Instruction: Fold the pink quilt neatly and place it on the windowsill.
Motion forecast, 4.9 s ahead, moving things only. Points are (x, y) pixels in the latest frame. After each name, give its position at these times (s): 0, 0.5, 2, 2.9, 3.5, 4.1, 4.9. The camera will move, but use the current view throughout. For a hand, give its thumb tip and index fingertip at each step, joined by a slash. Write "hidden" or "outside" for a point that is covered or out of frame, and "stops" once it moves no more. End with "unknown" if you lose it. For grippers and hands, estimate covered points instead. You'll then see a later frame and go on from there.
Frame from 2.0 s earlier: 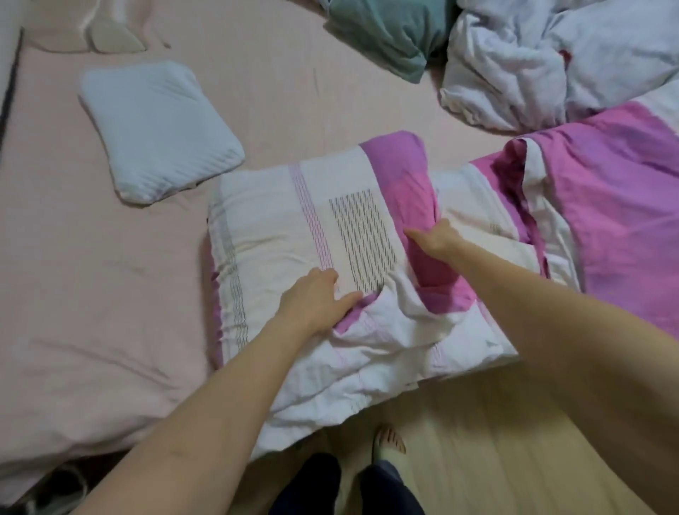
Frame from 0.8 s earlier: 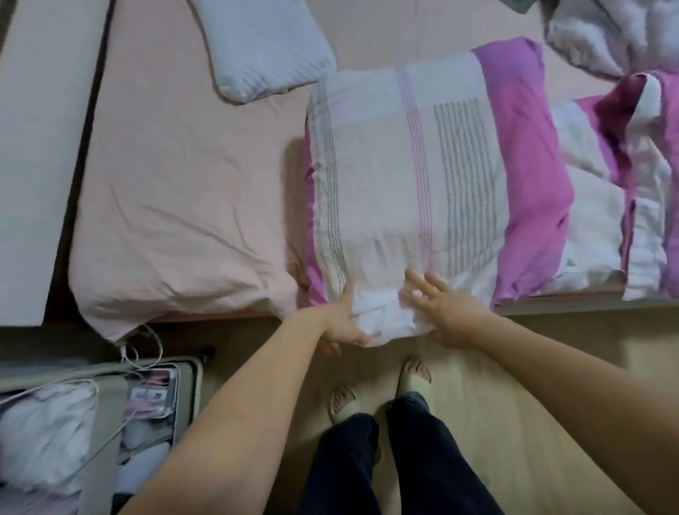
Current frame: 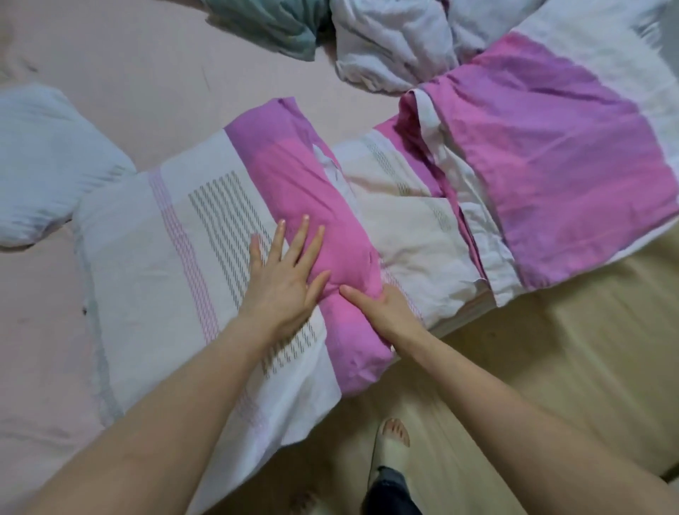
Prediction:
pink and white quilt: (382, 234) (397, 213) (537, 127) (547, 97) (495, 131) (174, 285) (228, 234)
left hand: (328, 269)/(321, 223) (421, 241)/(407, 209) (634, 176)/outside outside/(602, 78) outside outside (38, 113)/(44, 161)
right hand: (341, 292)/(348, 303) (481, 263)/(485, 257) outside (670, 86)/(662, 70) outside outside (74, 95)/(97, 57)

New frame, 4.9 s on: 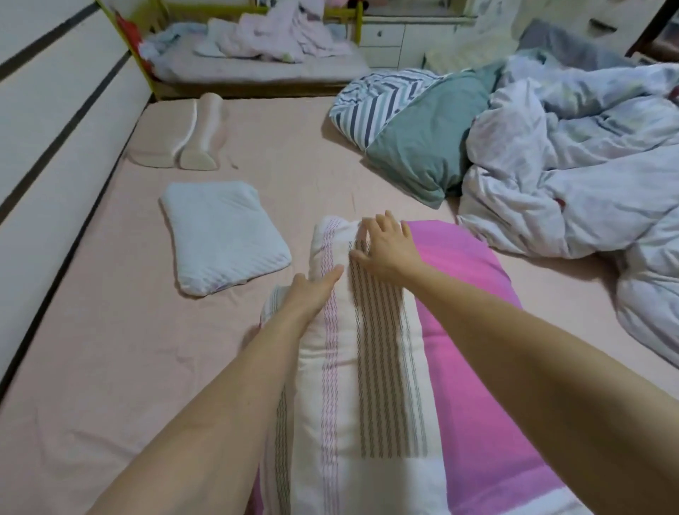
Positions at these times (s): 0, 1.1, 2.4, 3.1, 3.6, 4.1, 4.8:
pink and white quilt: (424, 366) (399, 373) (425, 311) (399, 334) (421, 373) (428, 375) (425, 402)
left hand: (343, 261)/(303, 273) (322, 266)/(294, 240) (462, 272)/(439, 278) (470, 274)/(456, 251) (532, 502)/(553, 450) (483, 414)/(503, 370) outside
right hand: (351, 247)/(364, 224) (337, 253)/(337, 246) (445, 226)/(464, 247) (481, 294)/(475, 287) (591, 510)/(571, 450) (566, 437)/(573, 423) outside

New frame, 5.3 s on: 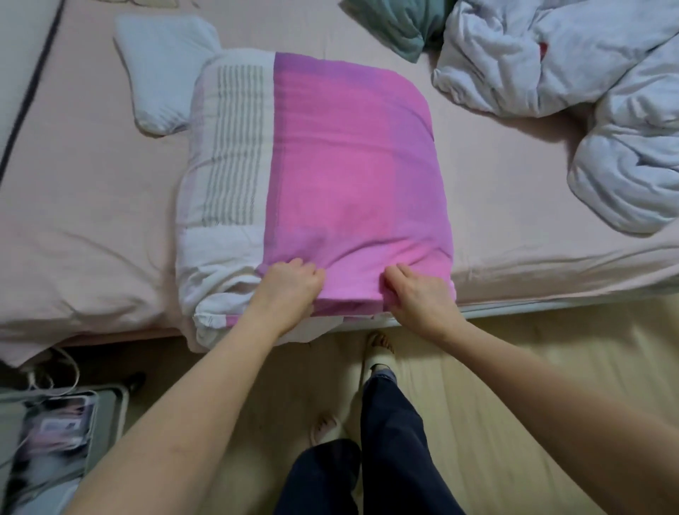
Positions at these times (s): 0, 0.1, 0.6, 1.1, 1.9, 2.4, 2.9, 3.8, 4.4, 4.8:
pink and white quilt: (318, 181) (320, 182) (316, 187) (307, 191) (316, 179) (305, 184) (327, 181) (297, 149) (296, 118) (303, 122)
left hand: (300, 296)/(310, 279) (269, 298)/(279, 273) (222, 310)/(228, 287) (441, 298)/(459, 256) (418, 222)/(434, 199) (420, 276)/(433, 247) (290, 188)/(244, 162) (222, 177)/(206, 187) (199, 119)/(195, 151) (237, 142)/(238, 160)
right hand: (393, 296)/(391, 288) (354, 297)/(348, 274) (324, 320)/(314, 320) (457, 295)/(460, 279) (420, 266)/(422, 260) (456, 302)/(458, 295) (381, 218)/(386, 222) (186, 133)/(201, 103) (211, 115)/(226, 111) (194, 123)/(224, 128)

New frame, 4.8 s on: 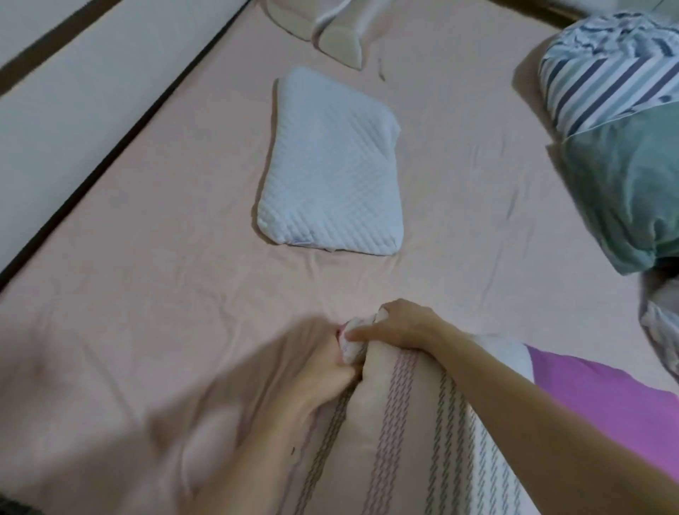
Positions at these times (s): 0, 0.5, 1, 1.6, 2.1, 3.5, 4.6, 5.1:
pink and white quilt: (530, 467) (553, 504) (570, 484) (525, 498) outside outside hidden hidden
left hand: (390, 389)/(366, 371) (421, 295)/(376, 314) (444, 395)/(406, 348) (469, 367)/(423, 370) (448, 427)/(420, 395) (395, 389)/(392, 370) unknown
right hand: (342, 331)/(372, 328) (419, 322)/(405, 334) (493, 400)/(478, 412) (435, 389)/(415, 357) (457, 437)/(439, 397) (432, 420)/(414, 394) unknown

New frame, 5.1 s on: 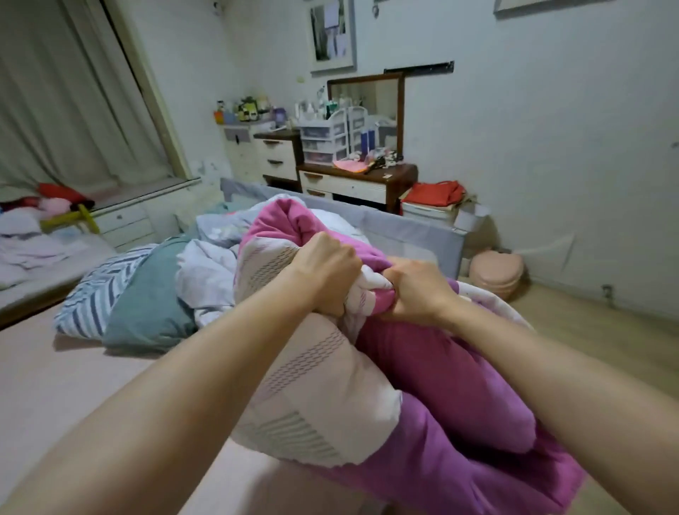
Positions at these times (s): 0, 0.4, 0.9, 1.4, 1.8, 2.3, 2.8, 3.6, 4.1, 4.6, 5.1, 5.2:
pink and white quilt: (403, 377) (574, 305) (622, 250) (595, 190) (528, 160) (431, 146) (361, 140) (286, 138) (250, 140) (209, 147) (178, 152) (172, 153)
left hand: (341, 297)/(341, 281) (504, 242)/(503, 226) (587, 200)/(592, 188) (555, 163)/(558, 157) (493, 144)/(490, 140) (406, 130)/(404, 124) (338, 127)/(336, 122) (268, 127)/(265, 124) (231, 132)/(228, 132) (190, 140)/(187, 139) (158, 145)/(155, 144) (151, 146)/(148, 145)
right hand: (369, 306)/(381, 296) (530, 247)/(539, 238) (611, 209)/(621, 204) (576, 166)/(577, 161) (504, 142)/(496, 139) (412, 132)/(412, 129) (343, 128)/(344, 124) (273, 126)/(273, 124) (235, 133)/(234, 131) (195, 141)/(191, 139) (162, 148)/(157, 146) (156, 148)/(150, 146)

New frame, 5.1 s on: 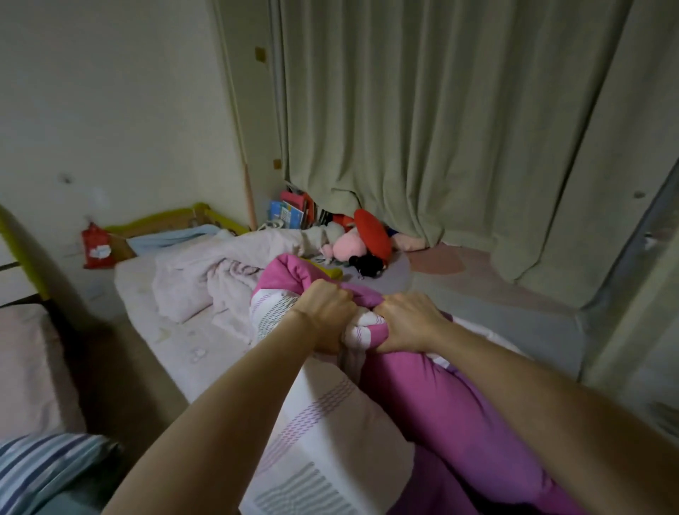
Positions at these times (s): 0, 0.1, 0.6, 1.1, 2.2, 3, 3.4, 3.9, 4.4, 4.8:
pink and white quilt: (398, 425) (398, 389) (395, 270) (445, 224) (452, 234) (456, 242) (467, 247) (469, 240) (460, 242) (467, 248)
left hand: (342, 339)/(342, 325) (352, 312)/(352, 299) (381, 220)/(384, 214) (440, 182)/(439, 176) (430, 255)/(429, 247) (469, 267)/(485, 244) (499, 278)/(506, 251) (492, 271)/(506, 263) (437, 244)/(417, 248) (446, 267)/(422, 270)
right hand: (367, 348)/(377, 324) (374, 323)/(379, 298) (403, 221)/(409, 222) (446, 189)/(462, 186) (438, 264)/(443, 256) (491, 289)/(485, 291) (533, 288)/(533, 291) (502, 274)/(506, 281) (476, 260)/(482, 284) (485, 278)/(502, 297)

